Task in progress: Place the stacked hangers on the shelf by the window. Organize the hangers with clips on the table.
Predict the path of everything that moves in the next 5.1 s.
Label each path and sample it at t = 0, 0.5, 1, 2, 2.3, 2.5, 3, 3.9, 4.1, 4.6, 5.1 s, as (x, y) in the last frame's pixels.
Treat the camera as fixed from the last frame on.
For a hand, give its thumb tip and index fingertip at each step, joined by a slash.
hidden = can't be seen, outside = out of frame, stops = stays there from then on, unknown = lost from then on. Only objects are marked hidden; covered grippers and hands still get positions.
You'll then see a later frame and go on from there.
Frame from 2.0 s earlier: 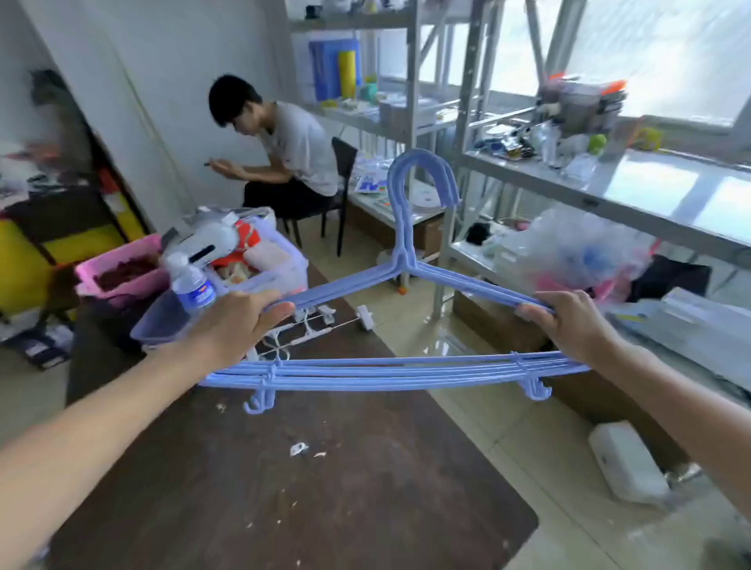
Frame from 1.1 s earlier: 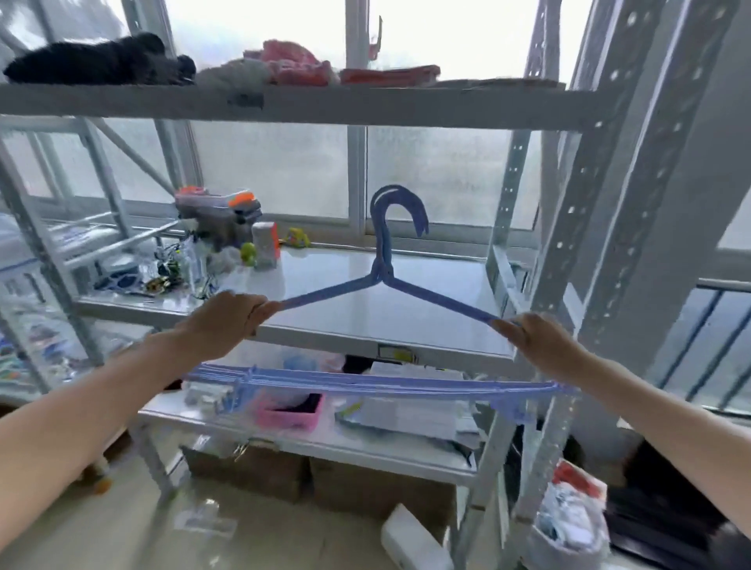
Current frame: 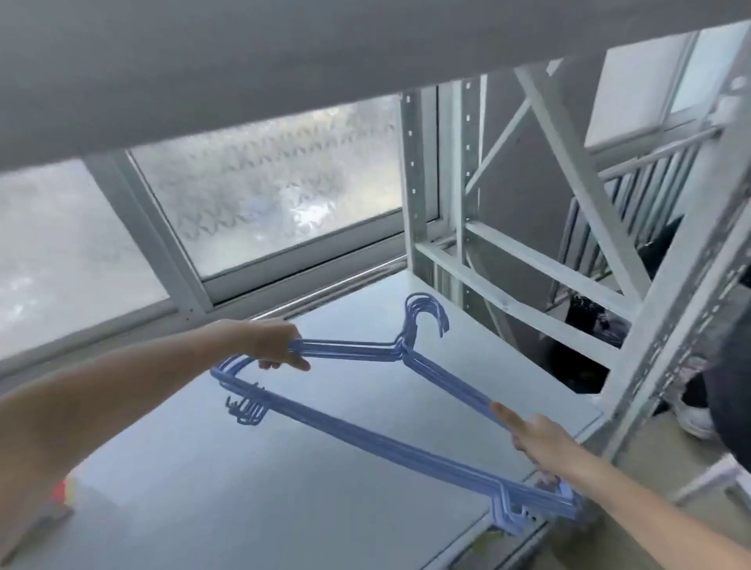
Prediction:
stack of blue plastic hangers: (393, 395) (411, 370) (402, 379) (390, 384) (387, 388) (385, 383) (382, 386) (536, 448) hidden hidden hidden
left hand: (300, 369)/(277, 370) (342, 318)/(341, 313) (343, 324)/(344, 318) (314, 302)/(317, 311) (305, 306)/(318, 311) (302, 308)/(319, 319) (282, 307)/(290, 308) outside unknown
right hand: (482, 406)/(533, 442) (500, 443)/(499, 447) (490, 450)/(488, 444) (483, 442)/(475, 424) (477, 468)/(472, 432) (480, 471)/(476, 432) (482, 438)/(460, 427) outside unknown

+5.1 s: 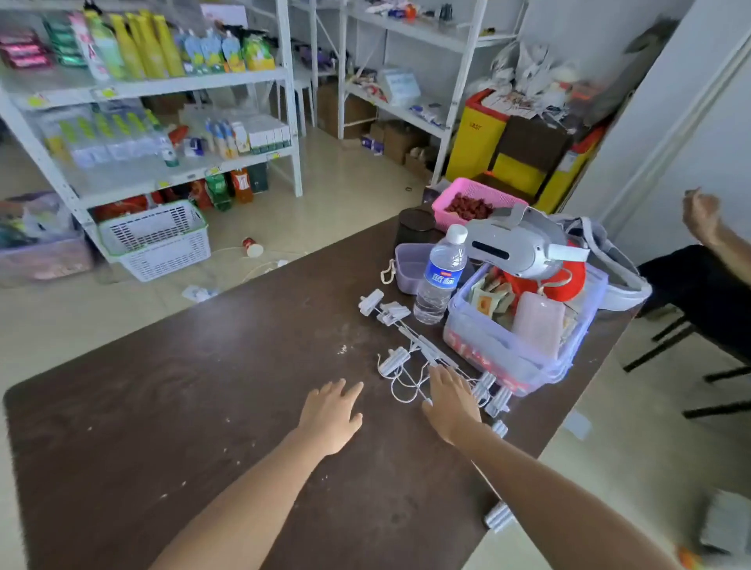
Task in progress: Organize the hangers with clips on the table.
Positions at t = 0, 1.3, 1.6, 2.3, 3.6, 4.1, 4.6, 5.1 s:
white metal clip hanger: hidden (306, 444) (270, 461) (254, 451) (248, 439) (259, 441) (258, 441) (252, 454)
white metal clip hanger: hidden (344, 481) (295, 520) (279, 468) (280, 418) (288, 414) (287, 414) (279, 425)
white metal clip hanger: hidden (416, 344) (416, 344) (416, 344) (416, 344) (421, 342) (411, 358) (302, 411)
left hand: (360, 409)/(358, 376) (241, 466)/(257, 468) (207, 497)/(224, 500) (191, 478)/(215, 476) (250, 378)/(264, 383) (254, 389)/(266, 390) (252, 394)/(264, 395) (252, 383)/(266, 383)
right hand: (425, 395)/(431, 360) (376, 424)/(355, 415) (325, 463)/(300, 457) (269, 416)/(246, 426) (318, 342)/(297, 330) (389, 372)/(389, 359) (379, 335)/(386, 349) (296, 379)/(273, 385)

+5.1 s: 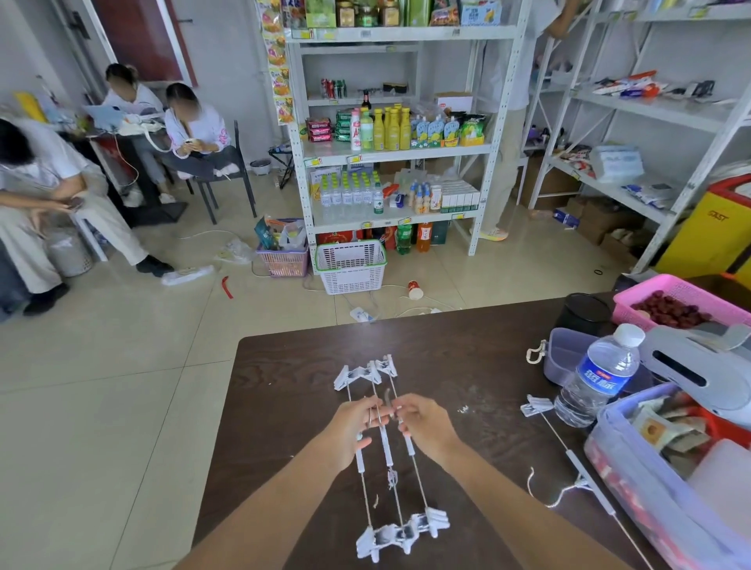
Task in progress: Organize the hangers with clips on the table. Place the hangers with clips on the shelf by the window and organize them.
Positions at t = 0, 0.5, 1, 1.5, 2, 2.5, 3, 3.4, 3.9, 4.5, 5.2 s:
white metal clip hanger: (358, 455) (357, 451) (355, 452) (347, 455) (350, 456) (330, 467) outside hidden hidden hidden hidden
white metal clip hanger: (385, 444) (384, 440) (383, 441) (374, 444) (377, 446) (355, 453) outside hidden hidden hidden hidden
white metal clip hanger: (407, 440) (404, 434) (403, 435) (393, 438) (396, 438) (371, 444) outside hidden hidden hidden hidden
white metal clip hanger: (589, 482) (589, 481) (562, 467) (407, 442) (409, 445) (389, 451) outside hidden hidden hidden hidden
left hand: (377, 398)/(387, 403) (373, 394)/(386, 401) (371, 396)/(381, 402) (359, 391)/(375, 403) (365, 385)/(386, 402) (350, 412)/(349, 410) outside unknown
right hand: (412, 412)/(391, 409) (519, 469)/(533, 455) (504, 447)/(509, 454) (407, 402)/(397, 398) (400, 396)/(388, 396) (347, 402)/(355, 400) outside unknown

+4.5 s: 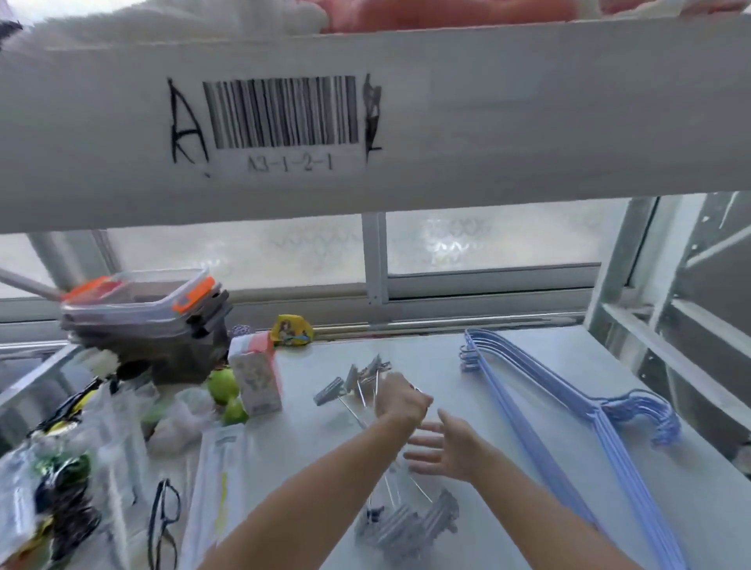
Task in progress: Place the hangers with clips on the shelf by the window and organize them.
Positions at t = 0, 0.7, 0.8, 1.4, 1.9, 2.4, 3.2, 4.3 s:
white metal clip hanger: (420, 518) (404, 465) (401, 461) (350, 425) (315, 461) (311, 447) stops
white metal clip hanger: hidden hidden hidden (367, 444) (367, 444) (367, 445) (379, 422) (380, 441)
white metal clip hanger: (453, 514) (414, 437) (414, 437) (414, 437) (414, 437) (414, 437) (414, 437) (431, 434)
white metal clip hanger: hidden hidden hidden (412, 446) (426, 442) (426, 441) (457, 421) (465, 417)
left hand: (429, 399)/(420, 409) (399, 445)/(378, 409) (391, 436)/(390, 411) (343, 412)/(370, 389) (328, 435)/(343, 424) (396, 439)/(386, 411) (380, 374)/(393, 379) (377, 426)/(390, 423)
right hand: (434, 410)/(410, 429) (428, 405)/(425, 410) (432, 403)/(428, 410) (446, 404)/(443, 408) (467, 404)/(461, 405) (426, 472)/(420, 451) (437, 437)/(421, 422) (436, 483)/(420, 474)

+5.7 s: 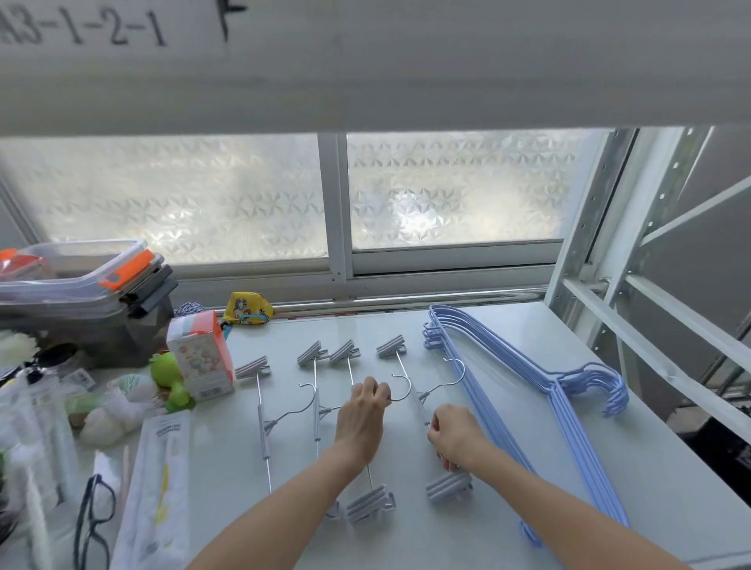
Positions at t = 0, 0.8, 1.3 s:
white metal clip hanger: (317, 417) (333, 426) (326, 425)
white metal clip hanger: (419, 405) (410, 405) (400, 403)
left hand: (381, 393)/(384, 393) (342, 405)/(342, 383) (332, 418)/(341, 381)
right hand: (441, 428)/(440, 444) (415, 423)/(419, 426) (407, 420)/(413, 423)

